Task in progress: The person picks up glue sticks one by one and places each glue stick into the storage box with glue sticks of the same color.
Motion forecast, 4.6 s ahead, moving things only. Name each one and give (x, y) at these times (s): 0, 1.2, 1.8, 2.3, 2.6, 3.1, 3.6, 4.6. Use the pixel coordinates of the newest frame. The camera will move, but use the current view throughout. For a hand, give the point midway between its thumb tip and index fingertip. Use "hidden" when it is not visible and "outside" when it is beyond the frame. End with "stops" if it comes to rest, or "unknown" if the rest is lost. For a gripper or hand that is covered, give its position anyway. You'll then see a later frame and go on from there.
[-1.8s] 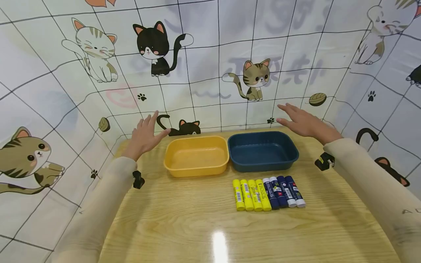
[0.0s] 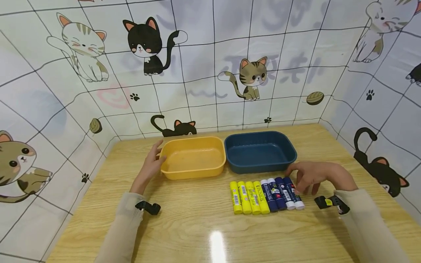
dark blue glue stick: (294, 193) (300, 194) (299, 185) (291, 176) (283, 167) (281, 154) (278, 141) (278, 144)
right hand: (292, 184) (295, 188) (291, 181) (283, 171) (277, 162) (276, 148) (272, 137) (275, 137)

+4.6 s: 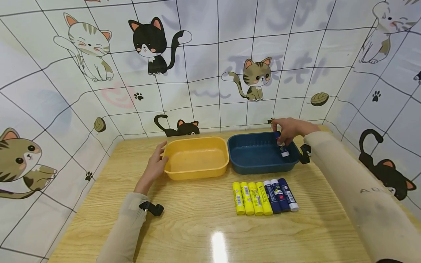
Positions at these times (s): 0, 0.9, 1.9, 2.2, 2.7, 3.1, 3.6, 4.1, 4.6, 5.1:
dark blue glue stick: (282, 145) (281, 151) stops
right hand: (278, 138) (277, 142) (279, 146) (279, 143) (274, 138) (271, 150) (282, 171) (284, 178) (284, 185) (283, 188)

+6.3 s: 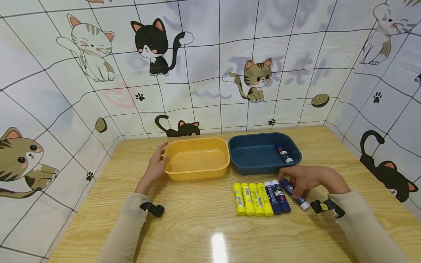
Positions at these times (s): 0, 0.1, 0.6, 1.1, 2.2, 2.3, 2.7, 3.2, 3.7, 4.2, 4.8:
dark blue glue stick: (295, 194) (295, 193) (297, 189) (296, 180) (285, 149) (284, 147) (278, 141) (275, 139) (277, 146) (275, 150) (276, 152)
right hand: (290, 191) (289, 191) (291, 188) (288, 175) (280, 144) (279, 142) (274, 135) (273, 134) (273, 141) (272, 144) (272, 146)

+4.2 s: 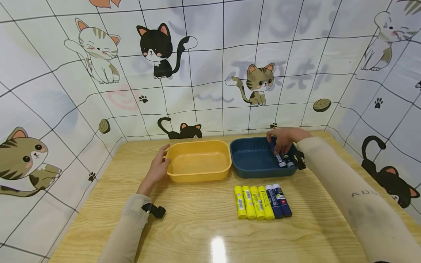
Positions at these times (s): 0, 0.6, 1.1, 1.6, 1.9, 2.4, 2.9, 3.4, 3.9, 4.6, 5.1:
right hand: (273, 148) (273, 149) (276, 150) (276, 149) (275, 144) (276, 154) (280, 177) (283, 190) (281, 194) (283, 196) (286, 194)

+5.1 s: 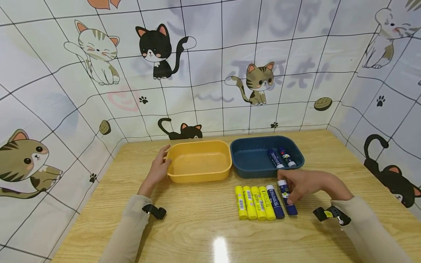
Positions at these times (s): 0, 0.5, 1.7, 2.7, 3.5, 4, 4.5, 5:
dark blue glue stick: (287, 197) (286, 194) (266, 145) (265, 154) (271, 156) stops
right hand: (286, 194) (286, 189) (263, 141) (265, 152) (271, 152) stops

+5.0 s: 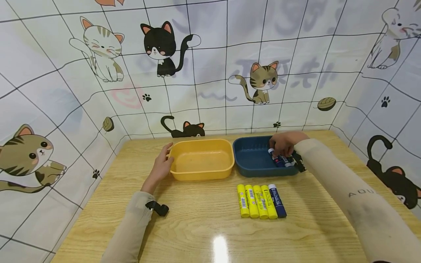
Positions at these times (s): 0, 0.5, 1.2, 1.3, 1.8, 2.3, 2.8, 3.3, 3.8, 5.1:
right hand: (274, 152) (276, 148) (276, 152) (277, 155) (277, 177) (276, 183) (274, 187) (273, 190) (274, 191) (276, 196)

